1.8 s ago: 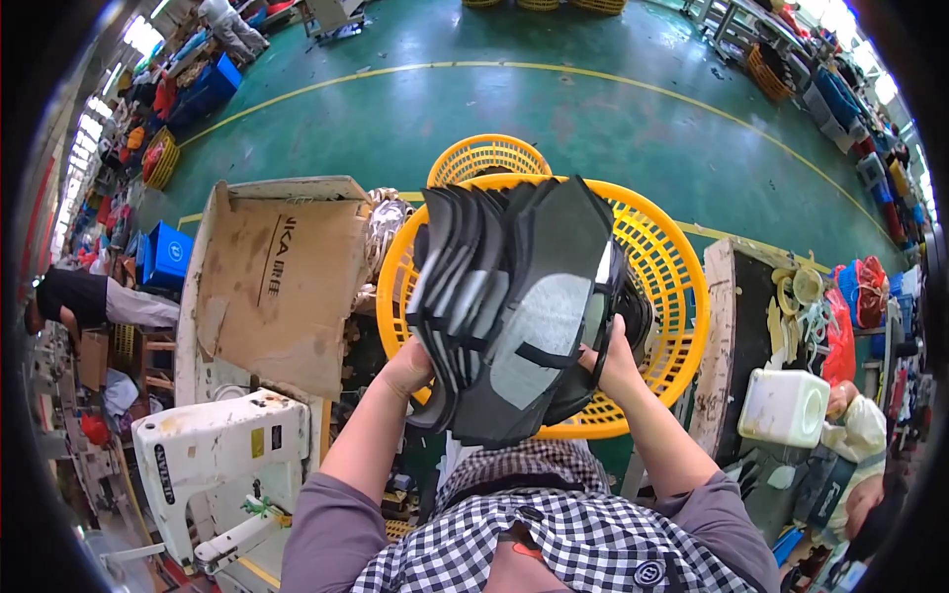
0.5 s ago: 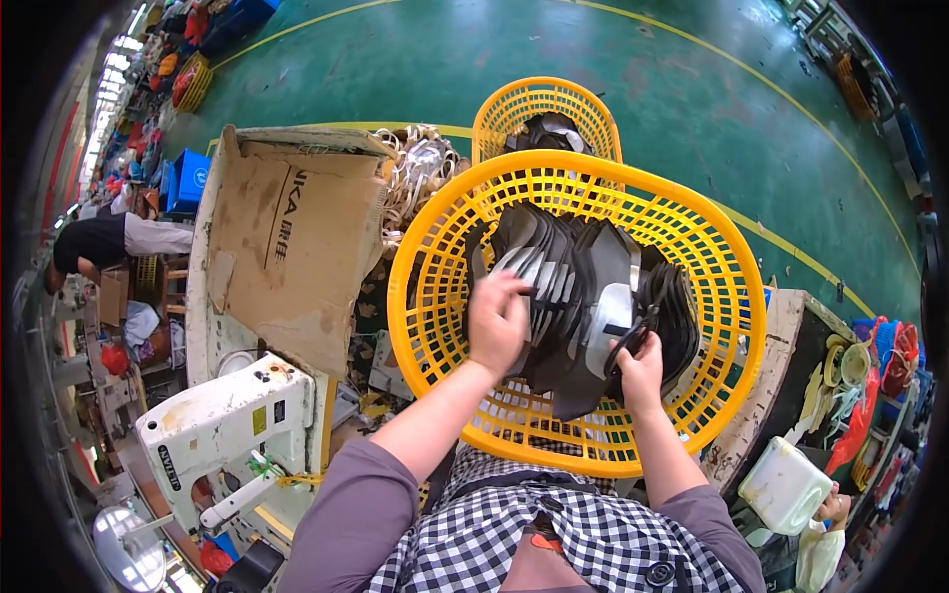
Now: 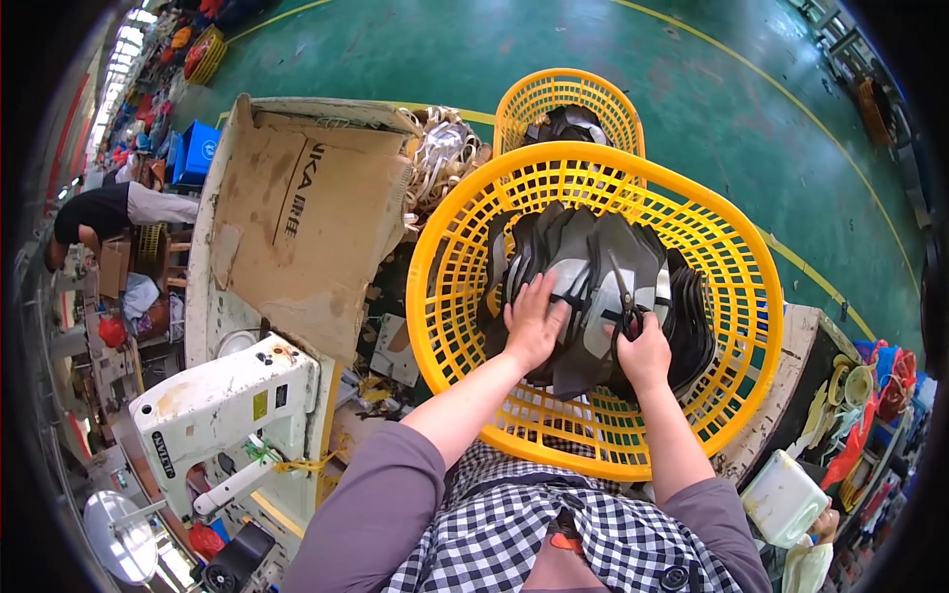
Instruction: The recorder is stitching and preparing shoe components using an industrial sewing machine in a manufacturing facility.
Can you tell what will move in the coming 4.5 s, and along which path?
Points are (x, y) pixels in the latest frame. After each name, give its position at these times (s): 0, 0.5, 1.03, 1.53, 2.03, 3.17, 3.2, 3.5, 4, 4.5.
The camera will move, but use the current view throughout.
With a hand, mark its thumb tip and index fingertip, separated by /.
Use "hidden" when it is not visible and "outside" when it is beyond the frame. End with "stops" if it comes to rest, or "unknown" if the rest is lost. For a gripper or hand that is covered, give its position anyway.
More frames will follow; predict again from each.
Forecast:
stack of black and grey shoe uppers: (581, 299) (577, 293) (586, 296) (580, 302) (558, 288) (554, 290) (550, 290) (550, 287) (542, 301) (542, 301)
black-handled scissors: (627, 304) (632, 310) (666, 321) (661, 317) (625, 303) (631, 358) (629, 360) (623, 382) (542, 400) (442, 473)
left hand: (564, 309)/(547, 274) (500, 262)/(489, 251) (559, 295)/(533, 279) (587, 328)/(542, 284) (534, 310)/(490, 252) (582, 330)/(595, 291) (582, 335)/(595, 294) (584, 361)/(610, 317) (447, 458)/(447, 447) (435, 509)/(450, 492)
right hand: (610, 328)/(638, 325) (610, 337)/(638, 335) (633, 328)/(659, 328) (636, 323)/(662, 322) (588, 309)/(628, 309) (615, 368)/(627, 370) (612, 367)/(623, 371) (614, 379)/(609, 378) (521, 401)/(535, 405) (441, 488)/(458, 486)

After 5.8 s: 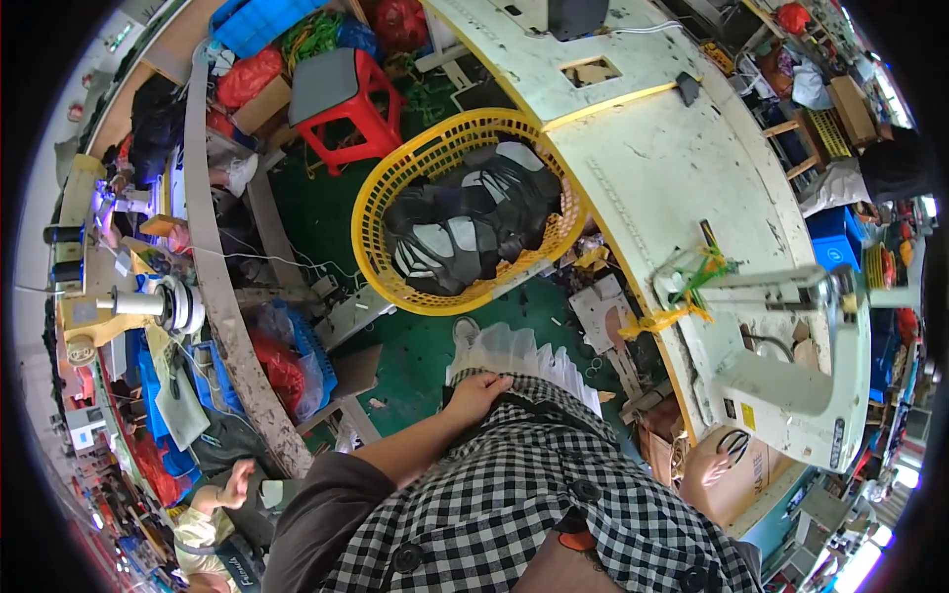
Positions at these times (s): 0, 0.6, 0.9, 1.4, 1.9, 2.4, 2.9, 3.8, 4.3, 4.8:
yellow plastic basket of shoe pieces: (469, 212) (472, 212) (476, 213) (436, 223) (444, 222) (435, 235) (403, 251) (409, 253) (403, 257) (398, 263)
yellow-wrapped bundle of tape rolls: hidden hidden hidden hidden hidden hidden hidden (575, 254) (559, 255) (547, 235)
left hand: (507, 382)/(506, 392) (398, 289)/(377, 280) (394, 304)/(378, 291) (338, 333)/(330, 322) (360, 277)/(341, 254) (332, 226)/(319, 222) (345, 256)/(323, 247) (412, 273)/(385, 257) stops
right hand: (702, 440)/(721, 446) (571, 263)/(599, 259) (576, 260)/(589, 249) (518, 259)/(533, 249) (513, 278)/(531, 268) (497, 273)/(507, 259) (472, 276)/(482, 252) (541, 280)/(547, 277) (535, 272)/(540, 275) (538, 255)/(539, 252)

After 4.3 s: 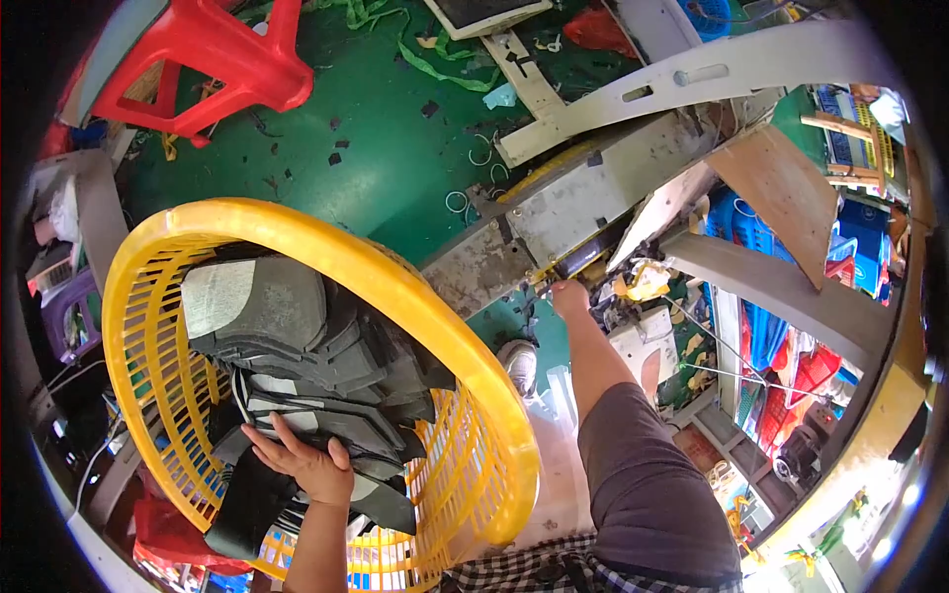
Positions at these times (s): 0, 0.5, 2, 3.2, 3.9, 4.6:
yellow plastic basket of shoe pieces: (319, 397) (313, 408) (307, 420) stops
black tape roll: hidden hidden (511, 305) (561, 323) (556, 339) (579, 487)
yellow-wrapped bundle of tape rolls: (586, 264) (587, 254) (570, 240) (613, 262) (611, 265) (589, 270)
left hand: (337, 438)/(268, 416) (334, 429)/(272, 411) (518, 335)/(512, 342) (575, 327)/(562, 322) (566, 351)/(543, 333) (587, 507)/(575, 481)
right hand: (547, 291)/(553, 293) (570, 294)/(570, 284) (561, 340)/(565, 336) (613, 350)/(612, 341) (568, 316)/(569, 317) (576, 335)/(559, 347)

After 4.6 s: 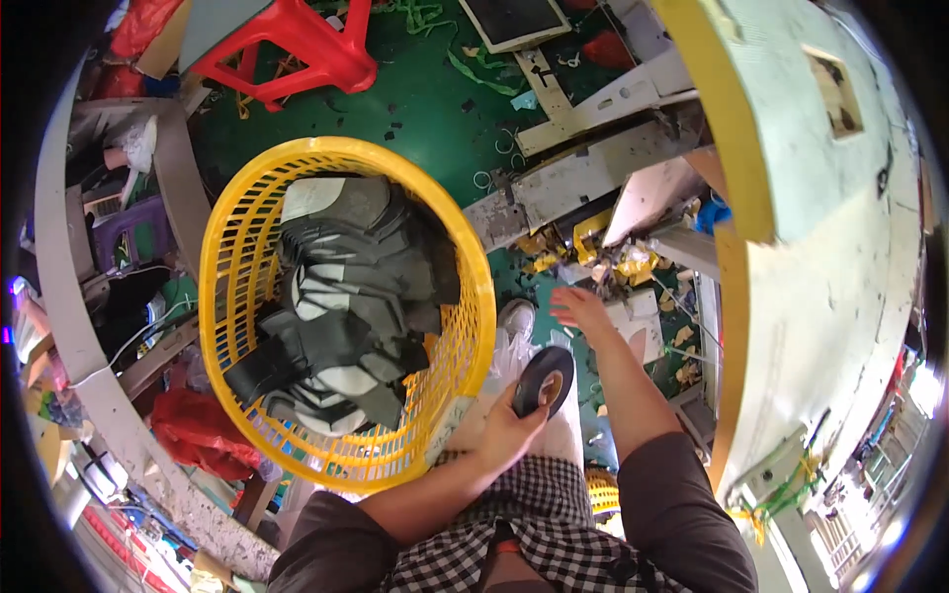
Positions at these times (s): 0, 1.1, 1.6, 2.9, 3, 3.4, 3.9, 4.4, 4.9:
black-handled scissors: hidden (714, 560) (714, 560) (714, 560) (714, 560) (714, 560) (714, 560) (729, 546) (714, 571)
yellow plastic basket of shoe pieces: (347, 314) (391, 264) (447, 268) (488, 222) (496, 225) (478, 218) (474, 207) stops
black tape roll: (543, 384) (412, 455) (420, 457) (339, 358) (355, 364) (328, 342) (488, 398) (611, 501) (660, 527)
left hand: (548, 407)/(542, 384) (412, 473)/(405, 444) (416, 471)/(409, 436) (340, 373)/(337, 355) (354, 377)/(354, 358) (334, 355)/(334, 331) (506, 439)/(475, 406) (610, 542)/(598, 520) (657, 569)/(677, 543)
right hand: (564, 282)/(552, 295) (519, 341)/(533, 320) (563, 382)/(579, 355) (575, 323)/(574, 320) (590, 322)/(585, 322) (548, 376)/(566, 365) (626, 516)/(625, 510) (705, 531)/(713, 533) (714, 544)/(711, 542)

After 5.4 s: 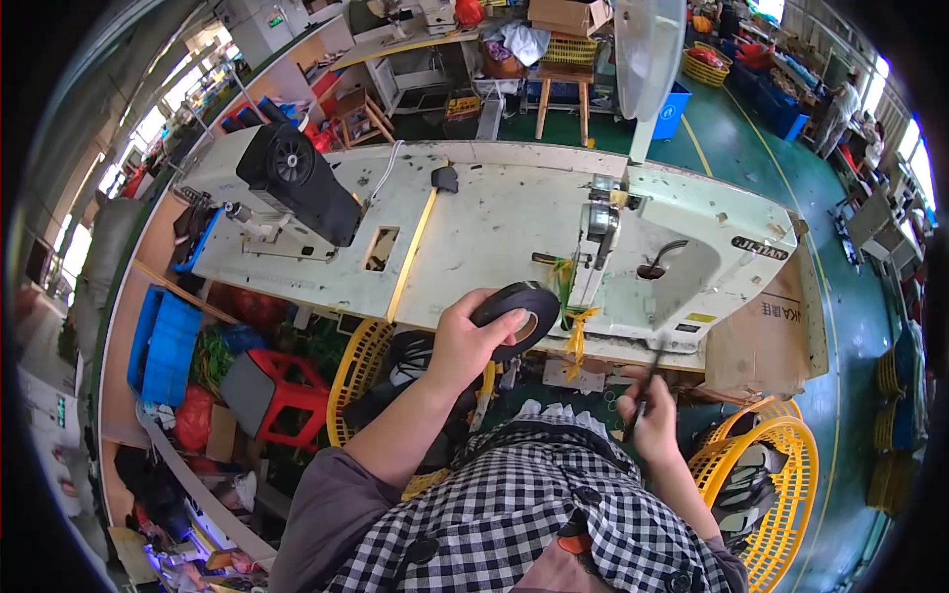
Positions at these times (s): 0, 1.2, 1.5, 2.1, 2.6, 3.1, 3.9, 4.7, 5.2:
black-handled scissors: (645, 393) (546, 413) (547, 412) (553, 415) (557, 416) (557, 416) (559, 416) (565, 401) (567, 390)
black tape roll: (515, 317) (489, 331) (489, 332) (501, 335) (511, 340) (509, 344) (509, 344) (498, 331) (519, 338)
left hand: (519, 315)/(514, 305) (504, 341)/(501, 308) (501, 342)/(500, 311) (494, 343)/(497, 321) (508, 346)/(511, 323) (501, 346)/(509, 327) (505, 346)/(508, 328) (508, 348)/(506, 322) (530, 348)/(524, 326)
right hand: (617, 399)/(628, 374) (552, 425)/(548, 453) (546, 431)/(548, 454) (555, 430)/(553, 458) (558, 434)/(555, 460) (558, 434)/(554, 460) (559, 433)/(557, 459) (595, 394)/(572, 461) (577, 393)/(559, 443)

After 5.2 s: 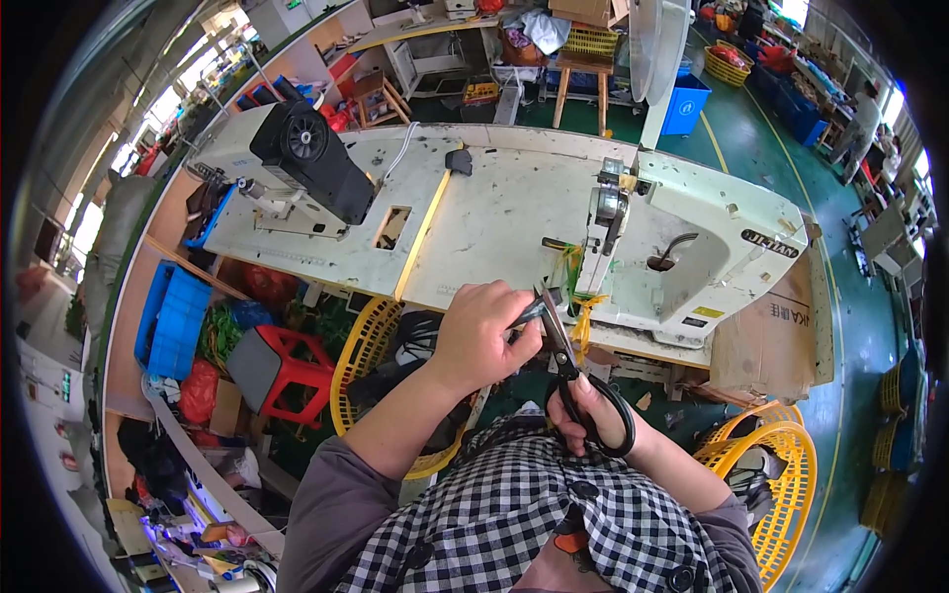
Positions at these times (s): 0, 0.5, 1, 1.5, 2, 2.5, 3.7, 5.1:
black-handled scissors: (569, 371) (659, 334) (641, 340) (704, 388) (688, 408) (742, 355) (747, 320) (747, 320)
black tape roll: (523, 314) (555, 303) (581, 299) (483, 274) (552, 296) (505, 279) (505, 251) hidden
clear plastic reel disc: (657, 42) (657, 42) (657, 42) (657, 42) (657, 42) (657, 42) (657, 42) (662, 5)
left hand: (534, 325)/(530, 303) (529, 310)/(554, 284) (562, 325)/(563, 272) (486, 258)/(491, 235) (544, 272)/(552, 241) (503, 292)/(505, 272) (516, 257)/(535, 245) outside/(643, 21)
right hand: (579, 373)/(558, 424) (601, 347)/(620, 334) (599, 353)/(594, 346) (685, 388)/(692, 386) (667, 421)/(681, 416) (736, 370)/(744, 368) (722, 40)/(703, 66) (701, 64)/(709, 63)

